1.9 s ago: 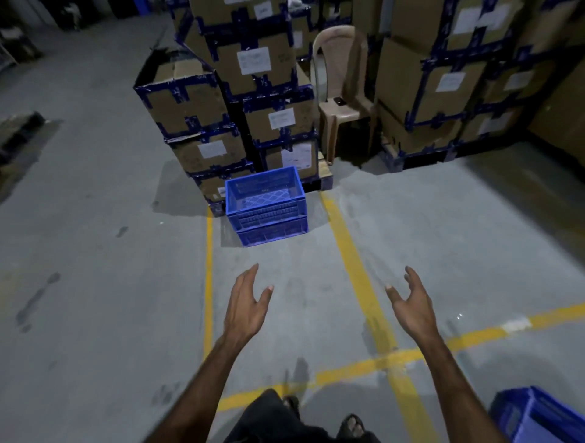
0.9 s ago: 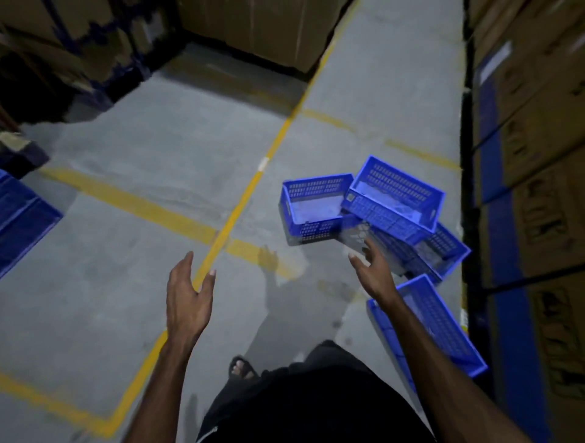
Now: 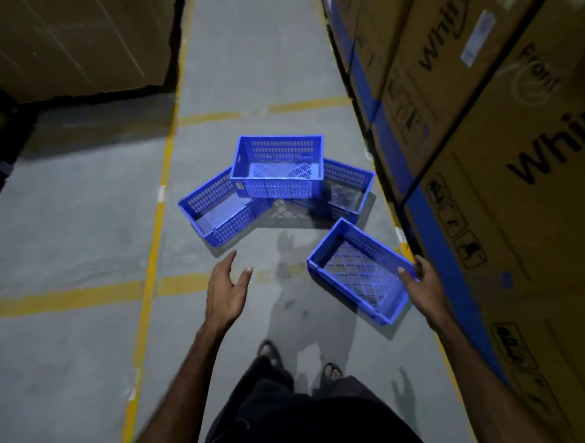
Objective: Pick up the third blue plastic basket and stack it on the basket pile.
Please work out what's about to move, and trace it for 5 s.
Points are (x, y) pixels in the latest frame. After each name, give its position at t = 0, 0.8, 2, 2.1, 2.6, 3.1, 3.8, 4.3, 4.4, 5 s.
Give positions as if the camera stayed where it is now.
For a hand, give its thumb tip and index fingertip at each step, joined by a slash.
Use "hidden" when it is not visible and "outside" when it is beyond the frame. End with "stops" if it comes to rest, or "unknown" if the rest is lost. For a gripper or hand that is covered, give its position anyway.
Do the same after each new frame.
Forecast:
blue plastic basket: (363, 270) (363, 270) (369, 246) (369, 237) (348, 201) (292, 226) (107, 399) outside outside outside
left hand: (248, 269)/(234, 254) (313, 214)/(305, 209) (323, 212)/(324, 218) (318, 201)/(320, 206) (250, 167)/(258, 173) (161, 261)/(161, 260) outside outside outside outside
right hand: (399, 270)/(410, 258) (424, 278)/(432, 283) (427, 269)/(426, 263) (433, 257)/(434, 252) (448, 195)/(455, 180) (370, 155)/(368, 141) (161, 255)/(159, 233) (62, 318)/(61, 295) (47, 312)/(45, 292) outside

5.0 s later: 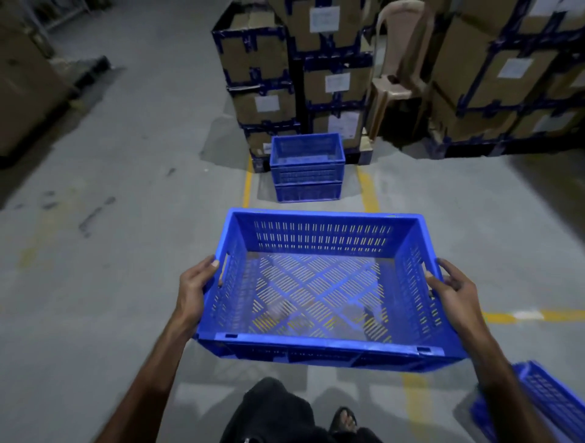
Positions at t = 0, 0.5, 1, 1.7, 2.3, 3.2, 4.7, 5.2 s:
blue plastic basket: (326, 289) (292, 200) (292, 149) (308, 103) (302, 99) (306, 138) stops
left hand: (221, 262)/(227, 260) (219, 191)/(226, 186) (231, 139)/(232, 140) (257, 95)/(260, 91) (260, 94)/(259, 102) (275, 126)/(272, 129) (277, 161)/(271, 159) (279, 161)/(273, 160)
right hand: (425, 275)/(433, 260) (368, 186)/(379, 178) (369, 137)/(364, 138) (364, 99)/(365, 100) (348, 92)/(351, 92) (338, 122)/(338, 127) (337, 158)/(340, 154) (340, 156)/(343, 153)

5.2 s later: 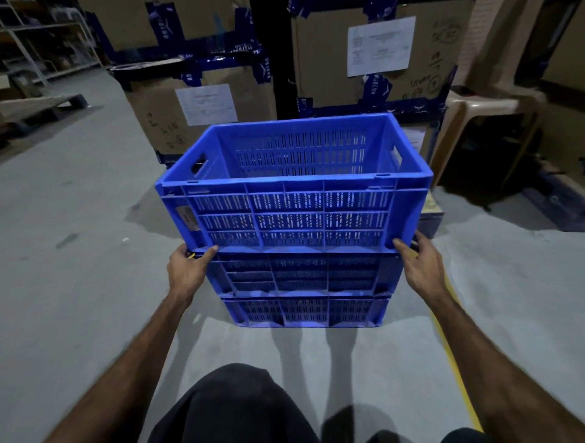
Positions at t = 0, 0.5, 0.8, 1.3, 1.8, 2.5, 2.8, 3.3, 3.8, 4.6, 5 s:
blue plastic basket: (297, 185) (299, 183) (300, 184) (298, 183) (298, 183) (298, 190) (297, 192) (301, 190) (307, 196) stops
left hand: (215, 245)/(204, 241) (222, 247)/(207, 242) (220, 247)/(207, 242) (219, 247)/(208, 241) (221, 248)/(208, 243) (236, 162)/(207, 146) (235, 169)/(215, 144) (237, 168)/(214, 142) (295, 148)/(284, 109) (293, 144)/(298, 114) (294, 150)/(299, 114)
right hand: (396, 237)/(402, 227) (398, 235)/(409, 227) (398, 238)/(405, 232) (398, 240)/(405, 233) (397, 239)/(404, 232) (364, 157)/(385, 138) (365, 153)/(388, 129) (364, 150)/(385, 133) (293, 165)/(303, 170) (279, 167)/(294, 184) (280, 167)/(295, 185)

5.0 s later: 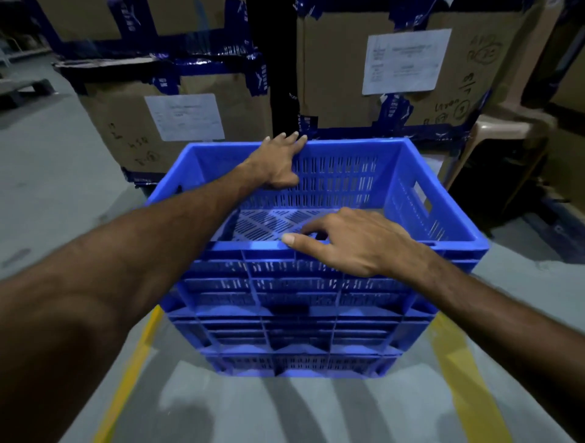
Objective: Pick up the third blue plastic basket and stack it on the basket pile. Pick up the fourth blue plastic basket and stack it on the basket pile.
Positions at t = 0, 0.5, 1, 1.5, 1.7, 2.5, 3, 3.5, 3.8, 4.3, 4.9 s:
left hand: (295, 181)/(302, 136) (210, 191)/(210, 141) unknown
right hand: (286, 231)/(301, 239) (401, 218)/(410, 188) unknown

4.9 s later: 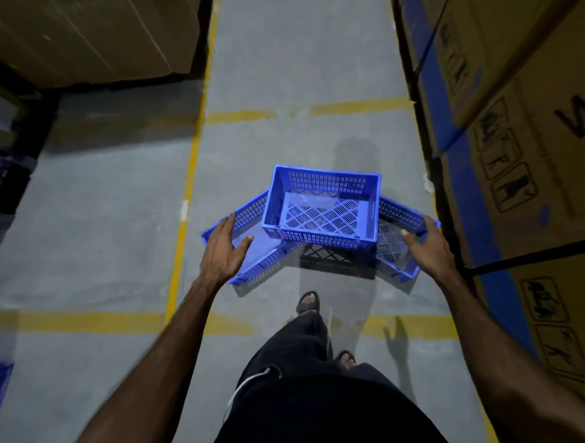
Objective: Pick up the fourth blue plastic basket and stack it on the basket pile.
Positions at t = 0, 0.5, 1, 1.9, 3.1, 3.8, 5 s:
blue plastic basket: (322, 206) (322, 206) (326, 202) (325, 208) (235, 327) outside outside
left hand: (251, 234)/(231, 215) (271, 201)/(257, 192) (275, 203)/(268, 200) (257, 189)/(256, 187) outside outside outside
right hand: (401, 229)/(417, 220) (385, 214)/(402, 210) (369, 212)/(373, 215) (393, 195)/(391, 198) (280, 227)/(277, 246) outside outside

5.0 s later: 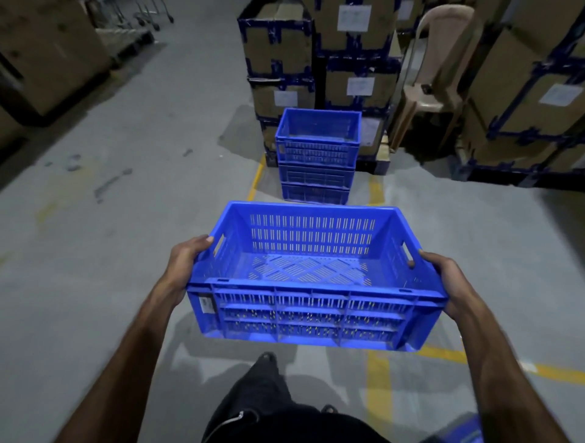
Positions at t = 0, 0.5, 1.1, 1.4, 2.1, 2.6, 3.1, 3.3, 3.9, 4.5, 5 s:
blue plastic basket: (315, 276) (297, 188) (308, 129) (319, 102) (320, 82) (317, 88) (319, 99) stops
left hand: (213, 242)/(222, 243) (222, 158)/(229, 162) (247, 103)/(247, 109) (257, 87)/(260, 85) (271, 68)/(272, 66) (276, 79)/(273, 77) (276, 98)/(274, 91) (278, 98)/(276, 94) (282, 116)/(269, 110) (278, 124)/(274, 115) (281, 125)/(275, 116)
right hand: (418, 253)/(411, 267) (380, 175)/(375, 186) (372, 116)/(371, 128) (377, 90)/(375, 101) (368, 77)/(368, 79) (356, 86)/(358, 89) (352, 100)/(355, 102) (352, 102)/(355, 104) (343, 132)/(356, 120) (342, 126)/(356, 108) (345, 128)/(361, 118)

